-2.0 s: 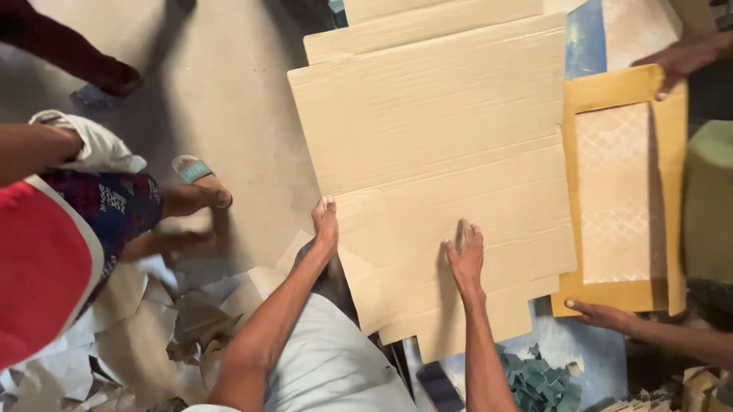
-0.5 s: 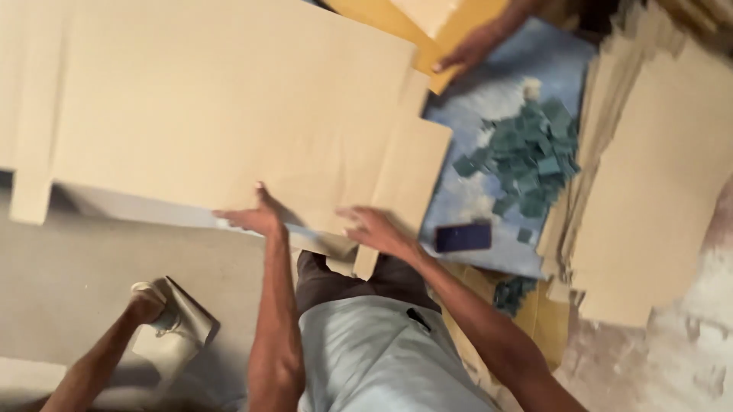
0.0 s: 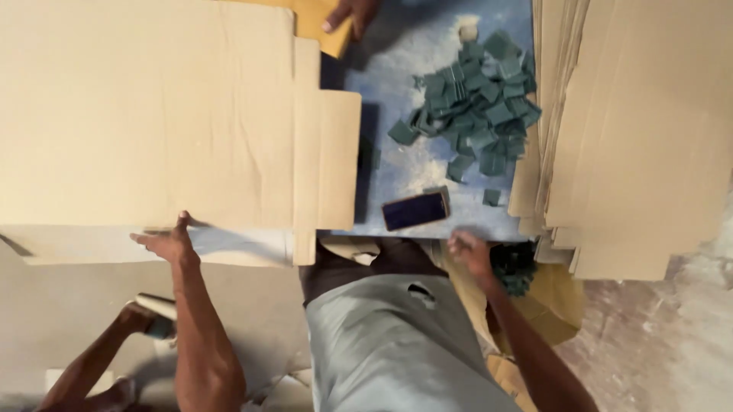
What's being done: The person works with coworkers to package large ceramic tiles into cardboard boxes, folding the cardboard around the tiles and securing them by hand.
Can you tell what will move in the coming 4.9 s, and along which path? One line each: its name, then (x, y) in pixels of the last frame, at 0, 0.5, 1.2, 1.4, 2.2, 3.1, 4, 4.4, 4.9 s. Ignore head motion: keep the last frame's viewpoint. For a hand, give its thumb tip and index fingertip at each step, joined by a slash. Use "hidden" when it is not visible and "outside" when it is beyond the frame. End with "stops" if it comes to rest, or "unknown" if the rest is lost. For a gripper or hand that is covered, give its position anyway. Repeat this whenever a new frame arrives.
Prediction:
cardboard box blank with yellow outside: (149, 120) (175, 70) stops
green plastic corner protector: hidden hidden (423, 205) (401, 214) (350, 194) (352, 255) (336, 236) (168, 189) (19, 141)
green plastic corner protector: (368, 154) (368, 154) (368, 154) (389, 78) (369, 67) (370, 101) (379, 139) (350, 126) (389, 127)
left hand: (187, 211)/(131, 235) (421, 222)/(410, 200) (422, 198)/(412, 197) (399, 205)/(397, 209) (348, 191)/(341, 194) (346, 249)/(341, 258) (334, 240)/(330, 225) (158, 186)/(172, 194) (19, 131)/(34, 151)
right hand: (455, 247)/(451, 233) (469, 166)/(467, 172) (437, 101)/(428, 79) (420, 82)/(410, 64) (386, 68)/(378, 62) (384, 107)/(381, 106) (389, 140)/(381, 136) (343, 120)/(355, 127) (364, 128)/(360, 134)

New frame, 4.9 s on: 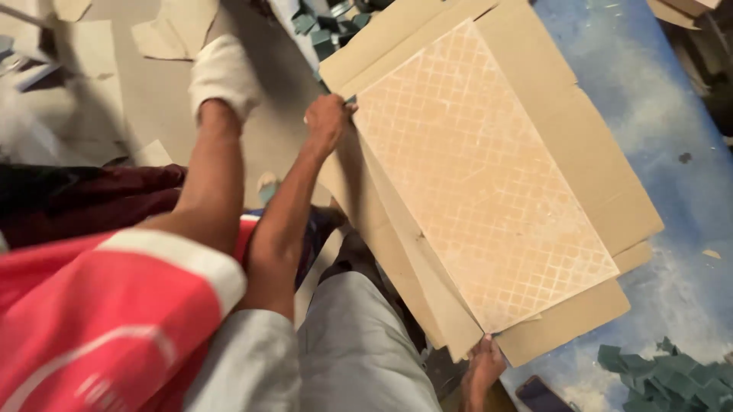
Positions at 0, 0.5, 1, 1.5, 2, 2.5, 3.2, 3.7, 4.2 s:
green plastic corner protector: (348, 104) (349, 118) (347, 128) hidden hidden hidden hidden (340, 133) (345, 132)
left hand: (357, 103)/(344, 113) (355, 114)/(346, 122) (354, 117)/(348, 127) (334, 123)/(335, 121) (356, 131)/(352, 149) (352, 135)/(349, 152) (341, 136)/(342, 131) (337, 128)/(338, 132) (342, 128)/(325, 119)
right hand: (489, 336)/(480, 332) (495, 343)/(490, 337) (490, 346)/(492, 334) (467, 339)/(479, 331) (474, 355)/(475, 348) (470, 358)/(470, 353) (488, 360)/(494, 346) (487, 343)/(490, 334) (497, 350)/(497, 340)

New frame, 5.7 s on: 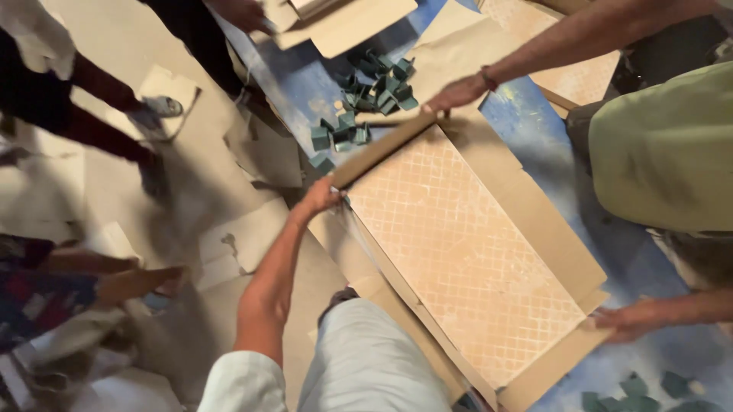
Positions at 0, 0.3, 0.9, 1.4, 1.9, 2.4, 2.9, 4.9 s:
cardboard box blank with yellow outside: (464, 252) (467, 264) (456, 248) (465, 242) (455, 259) (474, 285) (438, 239) outside
stack of large ceramic tiles: (464, 254) (464, 254) (464, 254) (464, 254) (446, 258) (455, 277) (426, 228) outside
left hand: (345, 194)/(342, 179) (347, 214)/(362, 186) (352, 194)/(329, 185) (355, 196)/(344, 203) (325, 194)/(320, 190) (383, 335)/(407, 311) (355, 305)/(377, 273) outside

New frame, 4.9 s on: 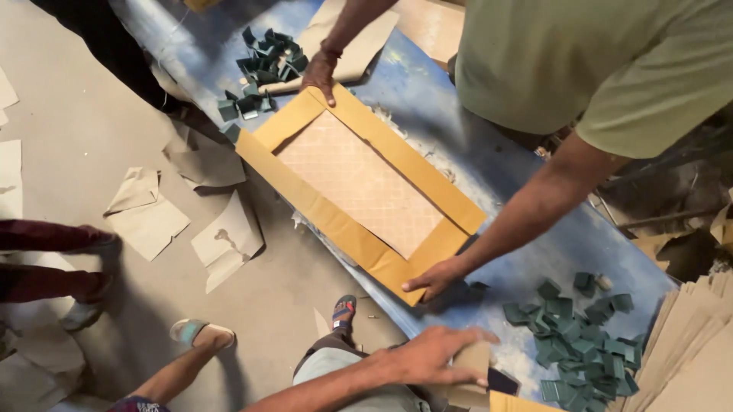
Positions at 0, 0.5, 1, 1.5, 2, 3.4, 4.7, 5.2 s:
cardboard box blank with yellow outside: (504, 395) (371, 250) outside (249, 16) (246, 26) (280, 35) (303, 4) (303, 4)
left hand: (479, 386)/(493, 341) (397, 276)/(411, 261) (359, 212)/(368, 200) (306, 155)/(306, 160) (265, 104)/(245, 118) (296, 97)/(264, 122) (283, 180)/(253, 170) (263, 306)/(274, 295)

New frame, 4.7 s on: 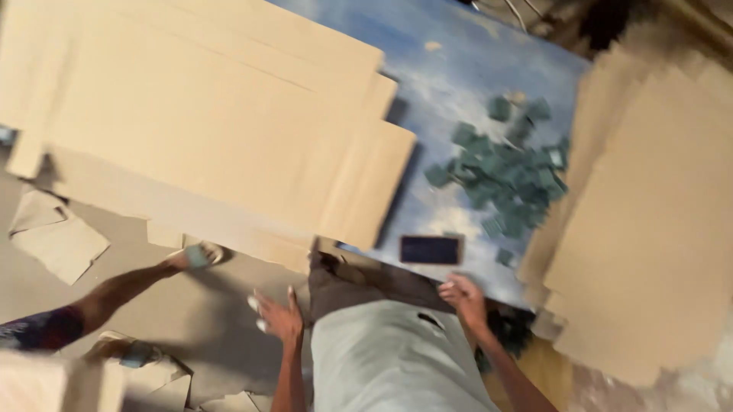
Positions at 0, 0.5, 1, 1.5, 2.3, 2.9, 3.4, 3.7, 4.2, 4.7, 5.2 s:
green plastic corner protector: hidden hidden hidden (462, 286) (289, 223) (131, 166) (16, 119) (46, 129) (52, 131) (68, 130) (64, 130)
green plastic corner protector: (505, 259) (505, 259) (505, 259) (496, 233) (484, 199) (365, 243) (328, 261) (324, 267) (356, 321) (385, 369) (389, 270)
left hand: (292, 287)/(254, 290) (330, 382)/(329, 363) (368, 348)/(359, 332) (458, 285)/(448, 278) (436, 282)/(431, 271) (117, 165)/(128, 167) (18, 124)/(10, 131) (50, 129)/(44, 139) (63, 137)/(55, 144) (76, 129)/(68, 138) (70, 129)/(72, 140)
right hand: (450, 286)/(444, 278) (512, 309)/(514, 302) (502, 301)/(498, 296) (471, 317)/(462, 289) (487, 199)/(472, 187) (367, 234)/(357, 229) (336, 256)/(334, 250) (325, 262)/(328, 258) (149, 217)/(146, 200) (390, 371)/(393, 362) (389, 280)/(405, 266)

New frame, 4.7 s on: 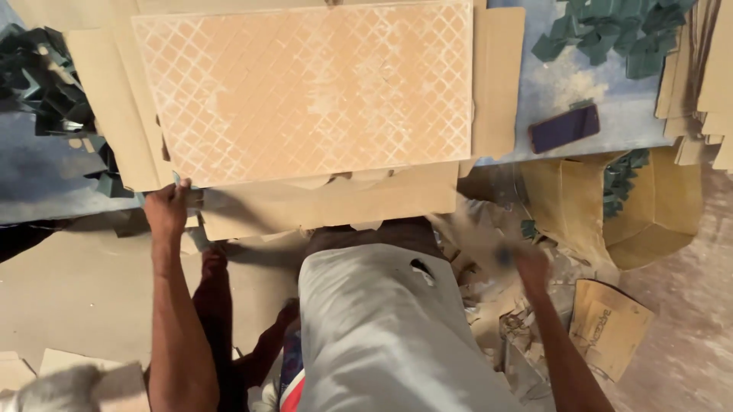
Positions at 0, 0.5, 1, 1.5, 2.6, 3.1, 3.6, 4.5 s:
green plastic corner protector: (179, 182) (178, 184) (176, 190) (170, 195) (169, 180) (169, 177) (160, 186) (165, 189)
green plastic corner protector: (505, 256) (481, 176) (463, 164) (458, 164) (456, 161) (458, 162) (451, 143) (455, 151)
left hand: (185, 179)/(181, 188) (184, 181)/(184, 188) (183, 185)/(185, 197) (178, 184)/(186, 198) (167, 171)/(182, 183) (167, 164)/(178, 181) (150, 174)/(179, 192) (163, 188)/(163, 183)
right hand: (510, 256)/(509, 248) (484, 185)/(494, 167) (463, 166)/(461, 160) (460, 157)/(458, 156) (457, 150)/(452, 151) (458, 149)/(458, 147) (453, 126)/(451, 125) (458, 136)/(453, 135)

